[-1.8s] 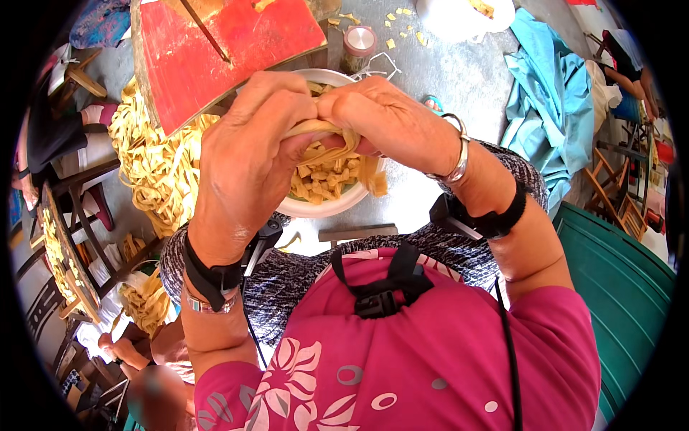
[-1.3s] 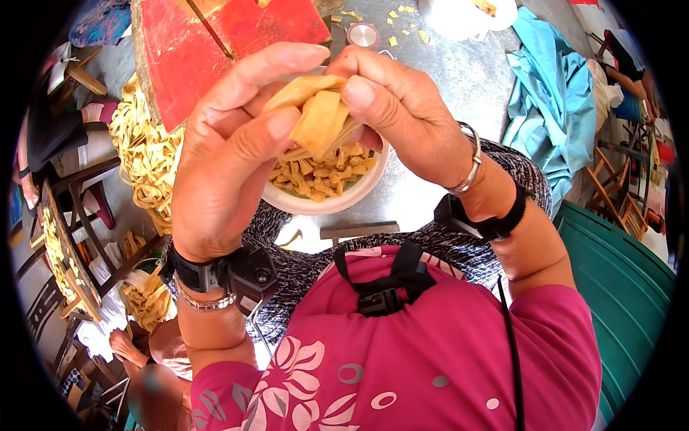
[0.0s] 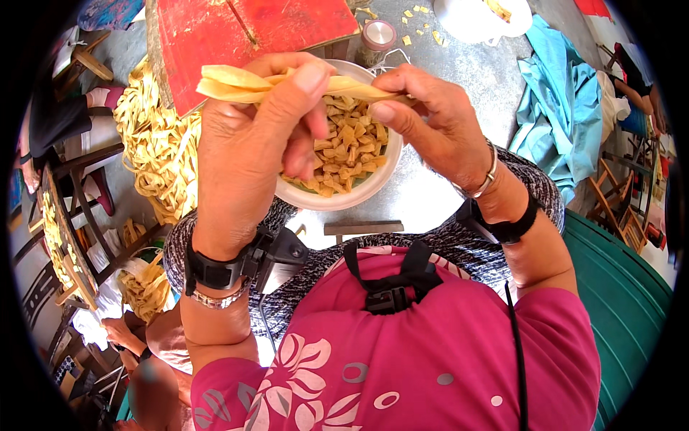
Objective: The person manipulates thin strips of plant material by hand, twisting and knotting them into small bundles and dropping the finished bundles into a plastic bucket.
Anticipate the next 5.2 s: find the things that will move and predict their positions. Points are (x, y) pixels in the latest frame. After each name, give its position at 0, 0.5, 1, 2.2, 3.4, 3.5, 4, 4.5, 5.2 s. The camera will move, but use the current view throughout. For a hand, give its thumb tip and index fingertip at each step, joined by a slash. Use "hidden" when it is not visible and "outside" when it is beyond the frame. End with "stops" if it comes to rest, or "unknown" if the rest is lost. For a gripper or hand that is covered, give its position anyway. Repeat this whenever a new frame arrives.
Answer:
long pale yellow strip: (323, 86) (304, 88) (282, 68) (316, 100) (354, 101) (355, 105) (339, 133) (362, 153) (307, 71)
left hand: (321, 74)/(331, 69) (223, 67)/(244, 66) (183, 70)/(192, 56) (274, 85)/(305, 107) (342, 133)/(347, 127) (341, 139)/(340, 130) (346, 149)/(336, 121) (341, 165)/(335, 143) (249, 77)/(248, 66)
right hand: (376, 113)/(376, 102) (373, 105)/(386, 105) (345, 75)/(360, 64) (382, 84)/(386, 73) (380, 106)/(379, 106) (377, 116)/(372, 109) (372, 142)/(360, 139) (389, 167)/(399, 160) (362, 65)/(374, 71)

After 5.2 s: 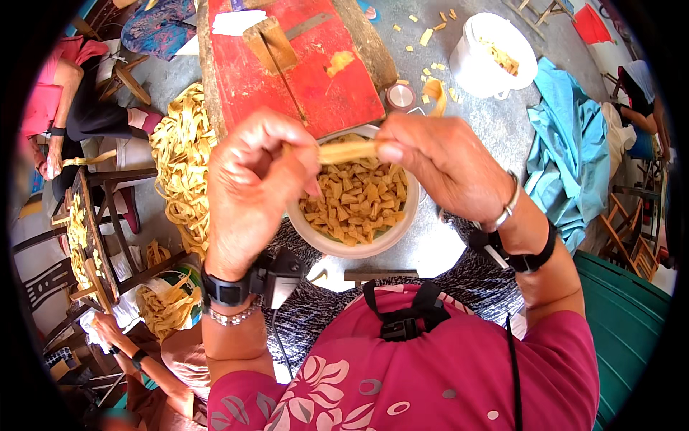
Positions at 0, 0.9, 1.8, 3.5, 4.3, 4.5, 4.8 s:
long pale yellow strip: (347, 152) (289, 68) (346, 73) (355, 151) (379, 157) (395, 178) (390, 162)
left hand: (303, 152)/(304, 145) (245, 74)/(251, 68) (267, 116)/(283, 124) (362, 182)/(368, 170) (374, 174)/(378, 155) (386, 178)/(391, 161) (375, 172)/(378, 152)
right hand: (386, 149)/(395, 150) (327, 60)/(344, 57) (364, 109)/(355, 95) (364, 165)/(373, 160) (389, 147)/(375, 163) (396, 158)/(385, 175) (389, 179)/(396, 149)

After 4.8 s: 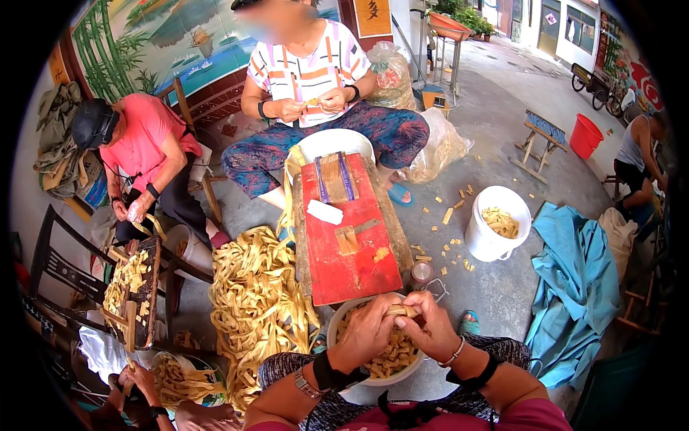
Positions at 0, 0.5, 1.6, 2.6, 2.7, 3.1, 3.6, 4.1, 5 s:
long pale yellow strip: (403, 310) (399, 311) (393, 313) (396, 315) (396, 317) (388, 315) (380, 314) (376, 316) (357, 260)
left hand: (394, 315)/(397, 304) (395, 313)/(396, 306) (384, 315)/(396, 295) (383, 292)/(409, 289) (381, 292)/(412, 289) (371, 288)/(403, 289) (359, 286)/(392, 289) (389, 303)/(396, 302) (341, 255)/(342, 253)
right hand: (402, 319)/(407, 304) (402, 321)/(407, 302) (406, 312)/(399, 305) (414, 310)/(405, 299) (417, 313)/(407, 302) (412, 323)/(408, 302) (405, 328)/(403, 304) (404, 331)/(404, 309) (378, 261)/(380, 245)

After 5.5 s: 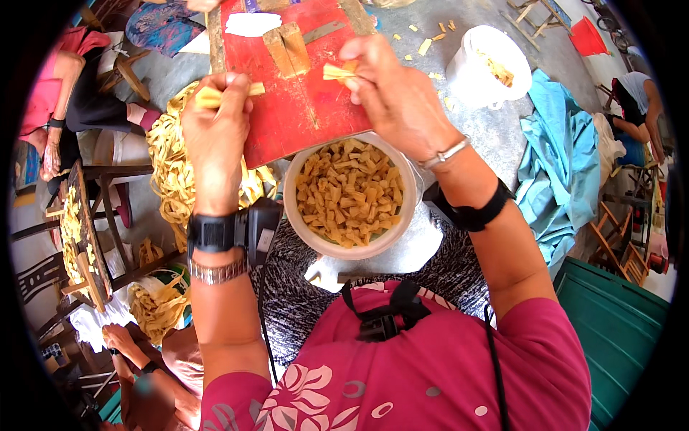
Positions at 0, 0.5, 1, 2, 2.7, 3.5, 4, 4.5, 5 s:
long pale yellow strip: (340, 72) (502, 69) hidden hidden hidden hidden hidden hidden hidden
long pale yellow strip: hidden hidden hidden (259, 210) (148, 229) (376, 252) (414, 205) (463, 205) (427, 226)
left hand: (249, 78)/(250, 80) (383, 219)/(389, 165) (189, 167)/(205, 148) (270, 214)/(267, 215) (108, 222)/(113, 194) (309, 271)/(312, 252) (312, 225)/(313, 215) (385, 227)/(401, 227) (372, 167)/(387, 184)
right hand: (359, 80)/(352, 55) (491, 73)/(497, 58) (459, 122)/(456, 112) (453, 132)/(454, 121) (414, 185)/(400, 161) (477, 115)/(457, 108) (573, 101)/(559, 97) (553, 127)/(536, 107) (485, 189)/(452, 204)

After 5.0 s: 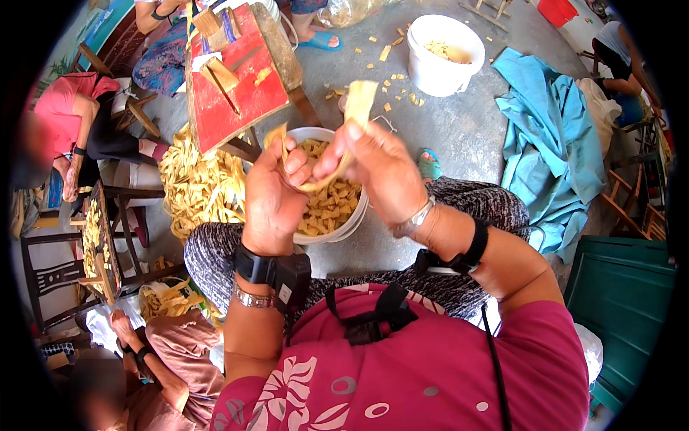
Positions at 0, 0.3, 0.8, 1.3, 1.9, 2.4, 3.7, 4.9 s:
long pale yellow strip: (328, 176) (342, 161) (308, 156) (280, 157) (285, 149) (286, 149) (242, 86) (247, 113)
left hand: (280, 139)/(292, 148) (324, 151)/(337, 161) (289, 153)/(288, 146) (261, 162)/(276, 121) (253, 135)/(294, 126) (228, 132)/(270, 123) (201, 98)/(214, 94) (269, 139)/(289, 154)
right hand: (357, 121)/(333, 145) (341, 113)/(324, 127) (308, 149)/(310, 162) (286, 132)/(289, 149) (293, 113)/(297, 117) (329, 121)/(341, 142) (263, 85)/(281, 91) (249, 114)/(257, 117)

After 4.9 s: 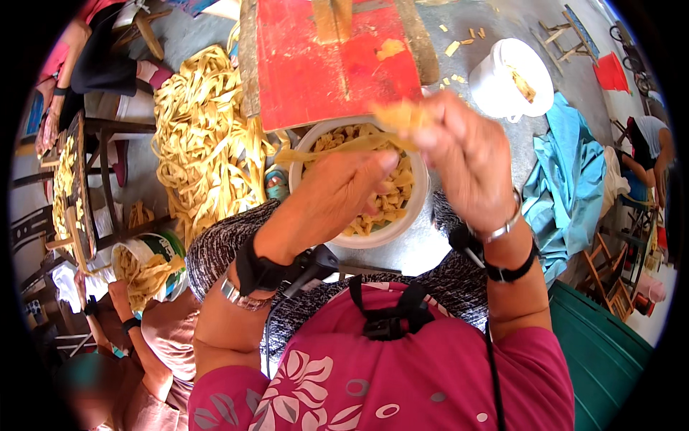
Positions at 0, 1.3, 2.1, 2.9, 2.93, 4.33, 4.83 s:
long pale yellow strip: (396, 121) (364, 168) (388, 170) (369, 172) (369, 170) (362, 144) (366, 46)
left hand: (390, 155)/(388, 167) (365, 164)/(359, 143) (402, 171)/(403, 129) (327, 103)/(405, 132) (327, 103)/(406, 133) (308, 97)/(312, 110) (293, 31)/(292, 44)
right hand: (410, 133)/(403, 130) (378, 183)/(375, 146) (409, 146)/(384, 153) (420, 156)/(396, 157) (418, 157)/(395, 160) (414, 163)/(427, 179) (386, 52)/(401, 57)

